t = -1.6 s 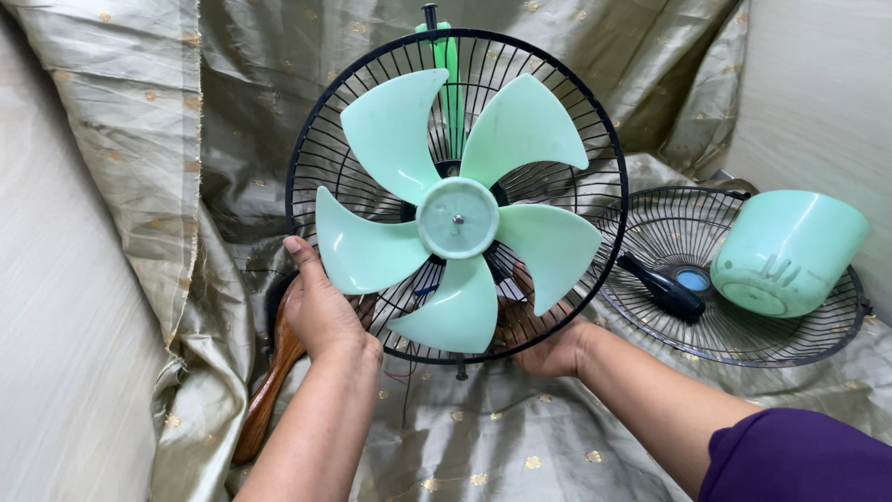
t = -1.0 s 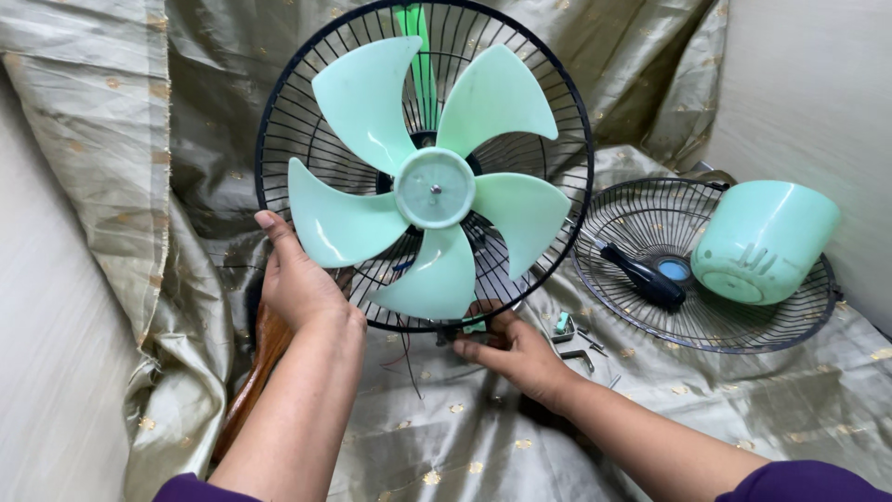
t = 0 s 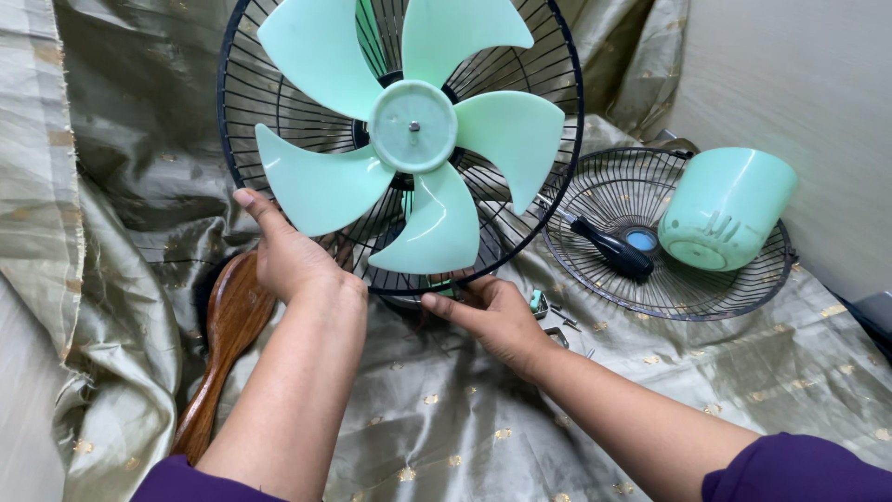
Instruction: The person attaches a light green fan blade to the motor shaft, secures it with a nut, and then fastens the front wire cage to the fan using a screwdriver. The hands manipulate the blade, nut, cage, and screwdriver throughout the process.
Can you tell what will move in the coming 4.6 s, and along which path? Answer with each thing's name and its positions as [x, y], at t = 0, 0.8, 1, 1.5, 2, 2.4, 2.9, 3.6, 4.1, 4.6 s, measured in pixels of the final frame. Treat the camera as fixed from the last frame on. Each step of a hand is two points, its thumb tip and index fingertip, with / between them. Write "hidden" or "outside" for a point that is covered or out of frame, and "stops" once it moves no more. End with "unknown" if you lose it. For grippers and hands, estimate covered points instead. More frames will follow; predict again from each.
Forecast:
table fan with green blades and black rear cage: [411, 130] [406, 136] [428, 137] [413, 119] [392, 118] [379, 110] [375, 114] [371, 119] stops
small green plastic clip: [537, 303] [537, 303] [537, 303] [537, 303] [537, 303] [537, 303] [537, 303] [537, 303] [537, 302] [518, 297]
left hand: [233, 188]/[290, 196] [234, 196]/[287, 196] [274, 209]/[313, 201] [452, 261]/[435, 267] [443, 243]/[444, 239] [444, 231]/[443, 219] [440, 235]/[453, 255] [437, 232]/[461, 246] [441, 231]/[455, 239] [417, 227]/[447, 235]
right hand: [432, 305]/[435, 290] [444, 296]/[434, 290] [449, 294]/[442, 291] [454, 284]/[447, 293] [446, 282]/[439, 287] [449, 273]/[442, 287] [449, 265]/[438, 281] [554, 217]/[541, 216] [537, 302]/[528, 281] [525, 291]/[525, 280]

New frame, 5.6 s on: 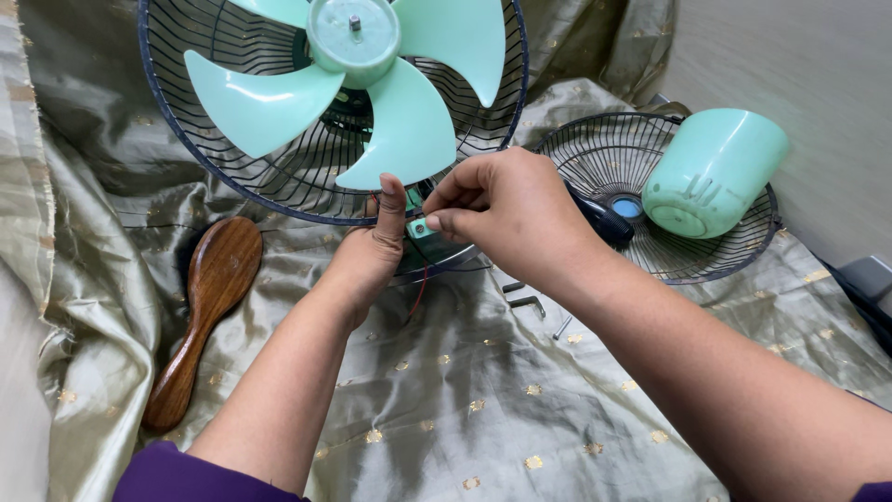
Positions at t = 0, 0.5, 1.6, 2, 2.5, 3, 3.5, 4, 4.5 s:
table fan with green blades and black rear cage: [346, 63] [348, 64] [344, 59] [340, 59] [341, 50] [356, 46] [365, 52] [368, 54] [373, 50]
black-handled screwdriver: [602, 219] hidden hidden [572, 201] [566, 167] [620, 105] [605, 76] [568, 72] [551, 53]
small green plastic clip: [420, 227] [421, 223] [428, 215] [422, 218] [425, 214] [444, 211] [451, 212] [457, 212] [461, 210]
light green motor cover: [714, 173] [714, 173] [714, 173] [714, 173] [698, 159] [682, 112] stops
left hand: [386, 182]/[408, 224] [391, 181]/[413, 224] [436, 223]/[441, 231] [431, 227]/[451, 220] [432, 223]/[449, 215] [451, 219]/[464, 210] [458, 220]/[465, 212] [461, 220]/[473, 211] [465, 219]/[471, 212]
right hand: [431, 224]/[431, 209] [433, 217]/[431, 206] [466, 192]/[465, 183] [589, 231]/[586, 191] [557, 179]/[575, 158] [680, 34]/[651, 42] [668, 38]/outside [593, 55]/[596, 3] [516, 51]/outside

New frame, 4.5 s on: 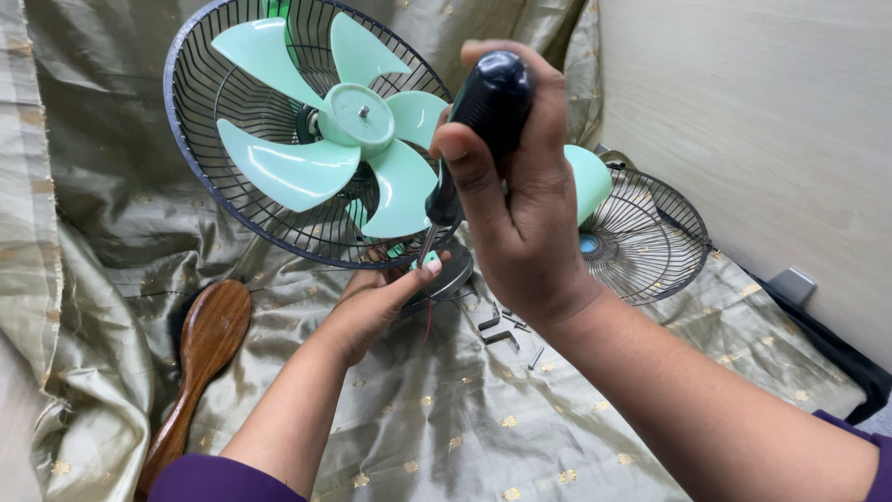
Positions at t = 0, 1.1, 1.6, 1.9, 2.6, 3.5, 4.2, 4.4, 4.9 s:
table fan with green blades and black rear cage: [343, 125] [343, 133] [343, 137] [343, 139] [342, 159] [345, 167] [340, 171] stops
black-handled screwdriver: [474, 146] [419, 165] [423, 194] [409, 220] [491, 315] [501, 321] [503, 350] [506, 357] [475, 344]
small green plastic clip: [428, 259] [426, 266] [422, 273] [420, 277] [416, 285] [419, 284] [411, 284] stops
left hand: [435, 266]/[441, 258] [433, 271]/[428, 261] [433, 274]/[422, 255] [432, 276]/[413, 247] [430, 287]/[416, 269] [409, 284]/[406, 269] [388, 267]/[393, 254] stops
right hand: [449, 144]/[493, 68] [382, 172]/[401, 125] [376, 201]/[385, 161] [404, 220]/[376, 178] [493, 343]/[491, 307] [503, 335]/[513, 320] [487, 321]/[488, 344] [479, 335]/[490, 348] [474, 344]/[488, 347]

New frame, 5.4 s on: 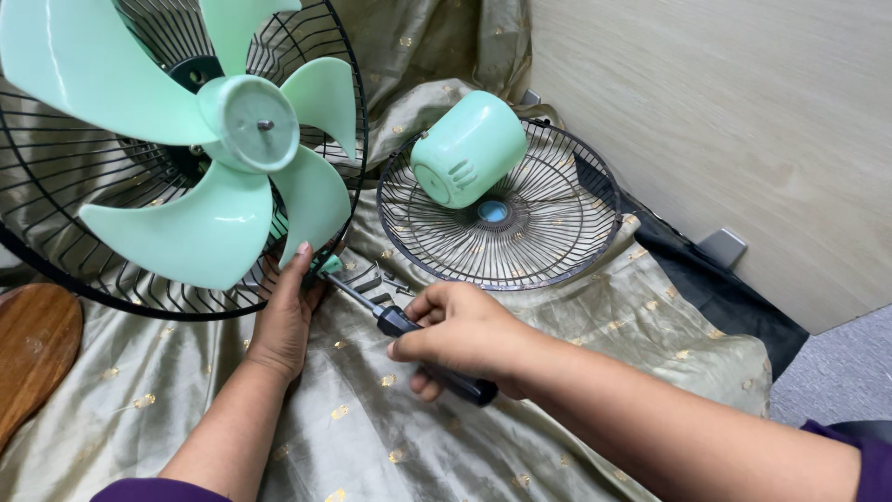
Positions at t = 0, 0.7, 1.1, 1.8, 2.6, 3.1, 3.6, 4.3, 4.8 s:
table fan with green blades and black rear cage: [226, 134] [234, 135] [220, 138] [229, 136] [215, 134] [226, 138] [251, 137] [277, 153] [283, 148]
black-handled screwdriver: [415, 339] [411, 339] [419, 336] [401, 361] [390, 351] [391, 344] [426, 341] stops
small green plastic clip: [329, 265] [326, 265] [325, 265] [320, 267] [310, 267] [312, 274] [318, 269] [335, 269] [335, 269]
left hand: [303, 247]/[312, 233] [295, 244]/[313, 231] [290, 245]/[309, 231] [288, 245]/[292, 228] [264, 239]/[295, 232] [223, 250]/[280, 234] [224, 238]/[182, 230] [165, 280]/[175, 229] outside
right hand: [394, 335]/[406, 336] [391, 303]/[377, 337] [373, 314]/[383, 324] [361, 332]/[389, 319] [400, 373]/[387, 333] [414, 363]/[381, 333] [363, 217]/[390, 117] [279, 148]/outside [277, 109]/outside

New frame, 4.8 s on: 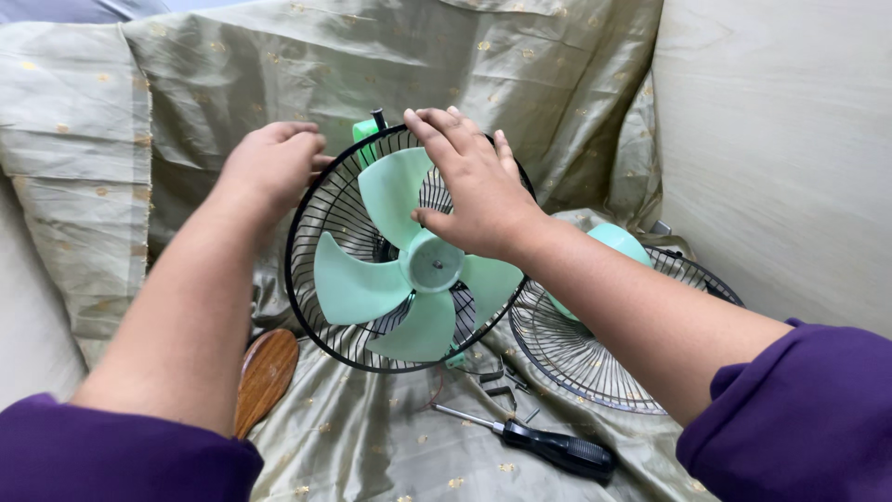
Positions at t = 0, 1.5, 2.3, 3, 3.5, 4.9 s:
small green plastic clip: [456, 360] [456, 360] [456, 360] [442, 373] [445, 374] [446, 358]
left hand: [317, 145]/[324, 138] [390, 147]/[355, 96] [316, 307]/[314, 283] [287, 302]/[347, 300] [296, 326]/[346, 312] [447, 358]/[433, 362]
right hand: [417, 220]/[411, 114] [423, 224]/[411, 122] [493, 333]/[524, 293] [459, 370]/[451, 369] [458, 378]/[453, 369] [505, 398]/[489, 387]

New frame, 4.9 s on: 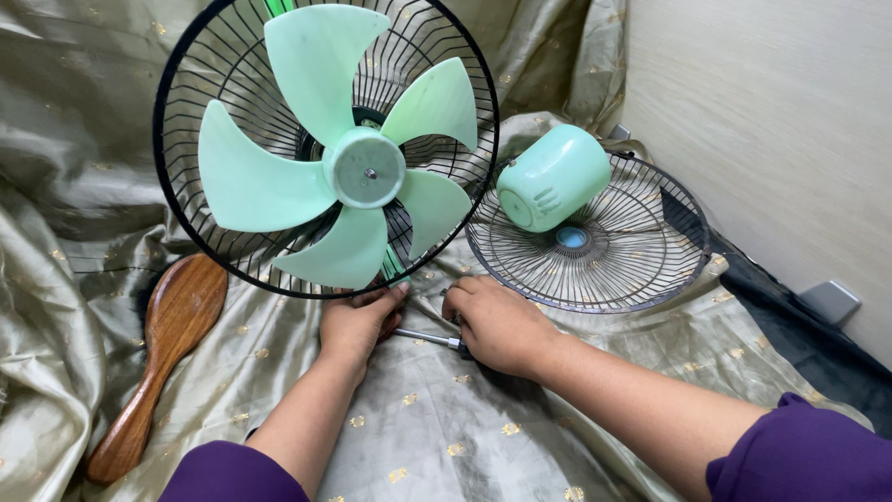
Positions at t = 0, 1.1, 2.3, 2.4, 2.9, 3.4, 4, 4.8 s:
left hand: [405, 287]/[391, 292] [394, 289]/[392, 284] [412, 287]/[388, 292] [414, 288]/[395, 297] [412, 297]/[399, 295] [415, 298]/[407, 299] stops
right hand: [466, 323]/[450, 313] [455, 297]/[437, 277] [468, 294]/[455, 290] [466, 294]/[457, 294] [429, 288]/[422, 273] [421, 293]/[422, 281] [421, 290]/[423, 282] [422, 281]/[433, 263]

